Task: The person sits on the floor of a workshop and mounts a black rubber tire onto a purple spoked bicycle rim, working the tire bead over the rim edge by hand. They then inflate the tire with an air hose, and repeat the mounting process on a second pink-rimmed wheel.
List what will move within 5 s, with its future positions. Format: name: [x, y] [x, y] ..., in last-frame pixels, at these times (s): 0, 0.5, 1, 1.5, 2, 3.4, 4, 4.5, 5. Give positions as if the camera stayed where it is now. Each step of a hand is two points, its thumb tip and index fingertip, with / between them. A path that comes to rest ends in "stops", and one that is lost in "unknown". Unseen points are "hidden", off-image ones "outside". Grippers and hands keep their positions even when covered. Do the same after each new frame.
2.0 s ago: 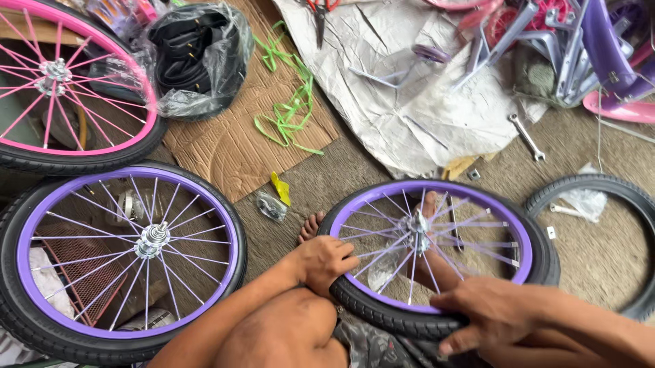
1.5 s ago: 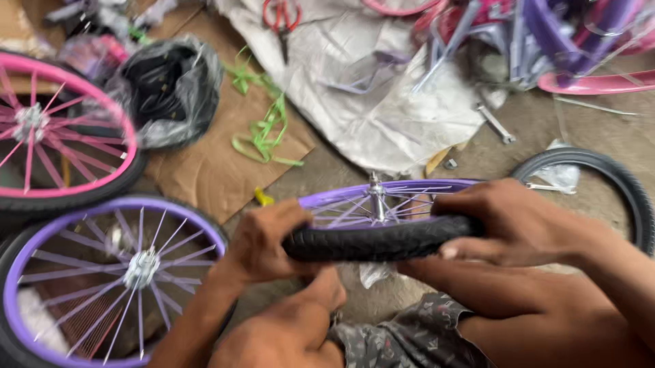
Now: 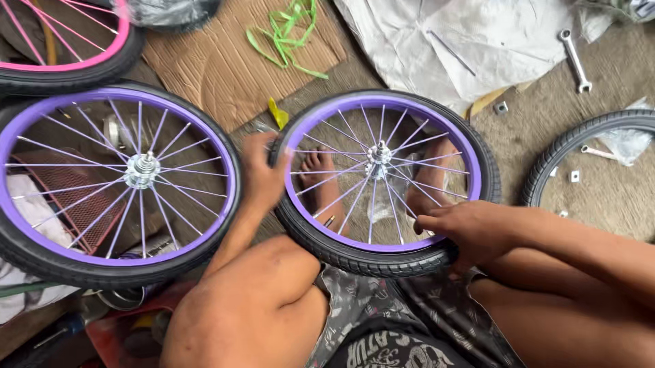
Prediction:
purple wheel with black tire: [385, 176] [384, 171] [381, 161] [380, 144] [399, 134] [389, 118] [347, 167] [350, 173] [386, 173]
green air hose with brass nozzle: [20, 289] [20, 289] [20, 289] [20, 289] [20, 289] [20, 289] [259, 252] [241, 263] [222, 265]
left hand: [290, 154]/[276, 140] [286, 147]/[299, 149] [287, 134]/[294, 133] [296, 98]/[338, 114] [356, 67]/[367, 75] [333, 183]/[326, 173] [349, 246]/[344, 240] [339, 205]/[337, 199] [315, 150]/[311, 135]
right hand: [461, 277]/[420, 226] [458, 195]/[453, 183] [414, 239]/[407, 217] [380, 279]/[383, 223] [366, 264]/[375, 214] [487, 224]/[454, 178] [408, 280]/[379, 211] [405, 218]/[392, 205] [446, 157]/[436, 153]

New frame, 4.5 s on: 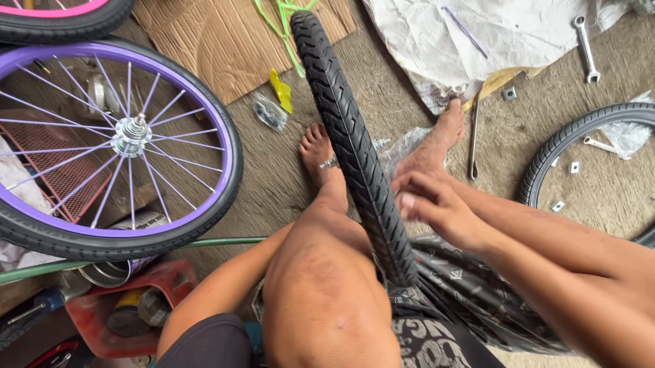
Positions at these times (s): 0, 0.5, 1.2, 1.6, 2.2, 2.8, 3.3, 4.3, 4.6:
purple wheel with black tire: [355, 151] [390, 155] [401, 145] [411, 135] [312, 118] [325, 129] [336, 138] stops
green air hose with brass nozzle: [235, 241] [217, 242] [346, 213] [336, 213] [403, 236] [412, 264] [386, 260] [396, 267] [391, 264]
crumpled clear plastic bag: [404, 151] [404, 151] [404, 151] [404, 151] [410, 186] [416, 145] stops
left hand: [337, 187]/[335, 182] [318, 127]/[314, 111] unknown
right hand: [410, 199]/[396, 187] [454, 140]/[442, 136] [353, 189]/[355, 211] [348, 182]/[345, 195] [454, 195]/[429, 195] [518, 316]/[460, 277] [476, 350]/[502, 336] outside/[495, 365] [517, 341]/[498, 356]

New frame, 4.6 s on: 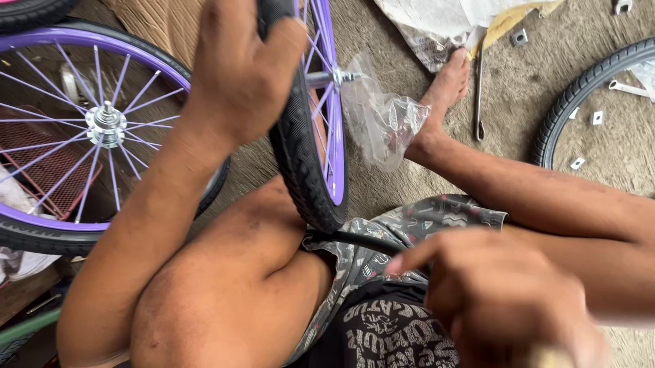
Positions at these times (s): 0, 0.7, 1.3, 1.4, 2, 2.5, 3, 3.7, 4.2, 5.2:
purple wheel with black tire: [307, 107] [303, 80] [422, 22] [407, 2] [358, 4] outside [400, 5] [405, 1] [407, 3] [428, 6]
green air hose with brass nozzle: [374, 243] [424, 210] [394, 186] [383, 176] [341, 178] [347, 179] [352, 183] [351, 182] [352, 183] [363, 189]
left hand: [284, 28]/[270, 31] [305, 42]/outside [354, 127]/[375, 38] [339, 90]/[328, 19] [297, 76]/[275, 8] [313, 89]/[303, 10] [321, 82]/[321, 8] [320, 83]/[317, 16] [325, 81]/[322, 16] [328, 87]/[325, 34]
right hand: [484, 340]/[478, 345] [506, 146]/[470, 120] [413, 91]/[400, 93] [419, 84]/[406, 75] [326, 79]/[319, 59] [340, 86]/[336, 62] [346, 88]/[346, 64] [342, 85]/[344, 68] [342, 86]/[345, 69] [343, 88]/[348, 80]

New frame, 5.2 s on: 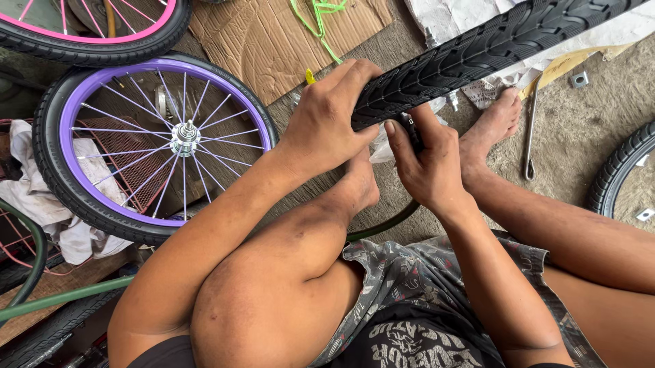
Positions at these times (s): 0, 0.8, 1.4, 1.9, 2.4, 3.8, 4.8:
purple wheel with black tire: [476, 56] [482, 57] [483, 55] [482, 50] [453, 34] [460, 39] [459, 35]
green air hose with brass nozzle: [399, 217] [400, 218] [400, 219] [399, 218] [401, 201] [395, 196] [396, 197]
left hand: [375, 121]/[378, 77] [382, 124]/[382, 79] [383, 122]/[382, 79] [384, 118]/[380, 77] [368, 57]/outside [363, 66]/outside [343, 55]/outside
right hand: [389, 123]/[395, 116] [392, 124]/[397, 119] [393, 126]/[396, 117] [391, 123]/[394, 113] [442, 146]/[427, 142] [436, 147]/[420, 142] [437, 148]/[420, 144]

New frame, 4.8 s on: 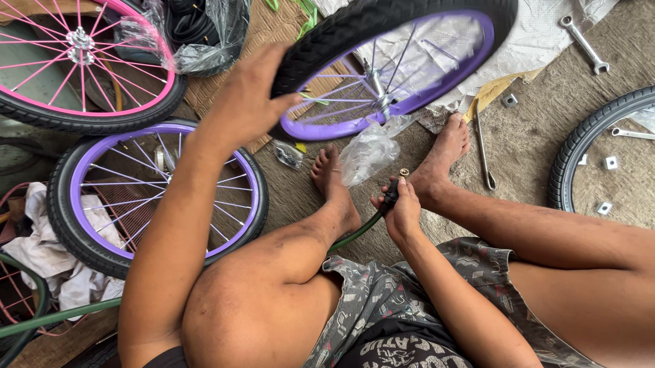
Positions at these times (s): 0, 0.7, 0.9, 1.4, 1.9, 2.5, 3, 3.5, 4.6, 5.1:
purple wheel with black tire: [389, 74] [325, 115] [319, 117] [314, 119] [197, 134] [190, 169] [173, 171] [177, 167] [176, 160] [176, 160]
green air hose with brass nozzle: [375, 219] [365, 226] [362, 225] [360, 227] [365, 224] [384, 209] [370, 225] stops
left hand: [303, 99]/[288, 41] [278, 27]/[275, 24] [286, 54]/[264, 21] [279, 67]/[259, 54] [148, 156]/[135, 145] [132, 188]/[87, 189] [274, 180]/[268, 171] [264, 145]/[260, 138] [358, 138]/[364, 129] [357, 138]/[362, 129]
right hand: [404, 170]/[390, 170] [378, 188]/[365, 191] [378, 187]/[363, 189] [379, 187]/[365, 191] [383, 186]/[368, 190] [386, 183]/[377, 188] [366, 200]/[375, 195] [437, 78]/[451, 67] unknown

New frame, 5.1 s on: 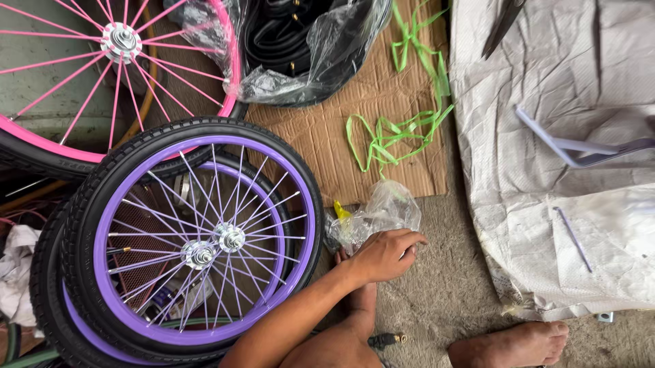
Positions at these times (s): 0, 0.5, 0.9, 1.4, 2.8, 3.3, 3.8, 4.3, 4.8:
bare pink spoked rim: hidden outside outside [531, 297] [488, 335] [482, 335] outside [500, 347] outside
left hand: [413, 251]/[423, 241] [425, 252]/[437, 242] [429, 244]/[439, 229] [416, 215]/[414, 192] outside/[495, 358] outside/[488, 359] outside/[438, 326] [407, 310]/[414, 270] outside/[489, 351]
right hand: [605, 219]/[631, 213] [539, 333]/[556, 330] outside outside [456, 309]/[447, 291] [453, 307]/[444, 295] [613, 360]/[617, 358] [605, 364]/outside [486, 310]/[496, 312]

